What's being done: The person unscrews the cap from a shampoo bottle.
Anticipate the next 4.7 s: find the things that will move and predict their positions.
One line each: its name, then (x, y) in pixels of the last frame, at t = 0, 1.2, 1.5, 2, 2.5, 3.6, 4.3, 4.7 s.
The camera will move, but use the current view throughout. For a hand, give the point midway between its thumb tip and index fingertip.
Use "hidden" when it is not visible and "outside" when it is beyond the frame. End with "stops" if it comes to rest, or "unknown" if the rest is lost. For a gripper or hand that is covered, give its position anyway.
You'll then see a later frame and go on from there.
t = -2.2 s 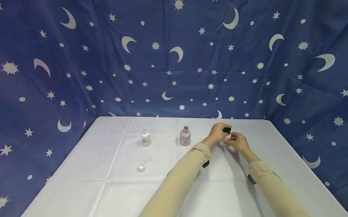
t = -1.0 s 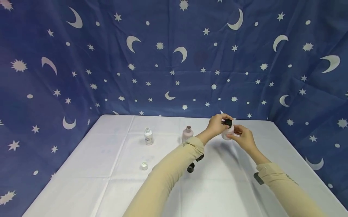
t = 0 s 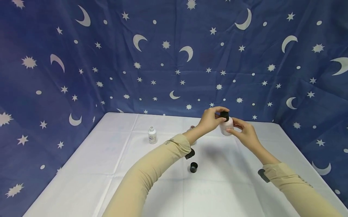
pale pink shampoo bottle: (227, 127) (199, 136) (195, 139) (194, 143) (192, 145) (194, 144) (195, 140) (195, 141)
black bottle cap: (224, 116) (194, 123) (188, 127) (186, 130) (187, 128) (191, 129) (191, 124) (191, 125)
left hand: (227, 115) (195, 123) (189, 127) (187, 130) (189, 125) (193, 127) (195, 123) (193, 120)
right hand: (228, 124) (200, 133) (194, 136) (191, 139) (190, 140) (193, 140) (192, 136) (193, 136)

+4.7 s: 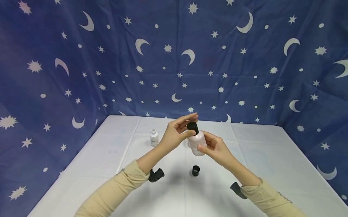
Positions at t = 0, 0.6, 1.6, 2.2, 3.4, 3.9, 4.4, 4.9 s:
left hand: (195, 123) (193, 126) (190, 132) (195, 120) (194, 126) (198, 122) (195, 118) (195, 119)

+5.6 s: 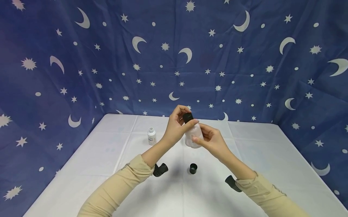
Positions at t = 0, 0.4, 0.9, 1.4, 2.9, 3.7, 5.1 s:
left hand: (193, 116) (193, 111) (192, 112) (194, 118) (186, 109) (189, 116) (187, 119)

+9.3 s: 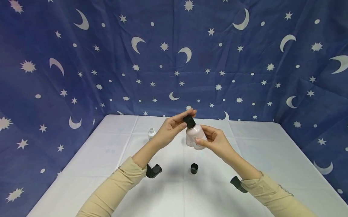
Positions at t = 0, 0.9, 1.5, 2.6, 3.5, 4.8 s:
pale pink shampoo bottle: (196, 137) (199, 138) (201, 137) (219, 135) (227, 138) (228, 140)
black bottle cap: (189, 121) (189, 120) (189, 121) (195, 132) (205, 154) (219, 169)
left hand: (190, 117) (190, 117) (188, 121) (196, 134) (205, 155) (219, 171)
right hand: (194, 133) (197, 135) (199, 134) (217, 132) (226, 136) (227, 138)

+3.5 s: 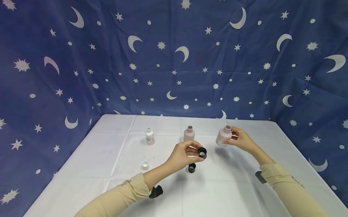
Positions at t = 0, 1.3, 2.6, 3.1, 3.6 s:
black bottle cap: (202, 153) (216, 168) (230, 167) stops
left hand: (202, 154) (216, 170) (231, 169) stops

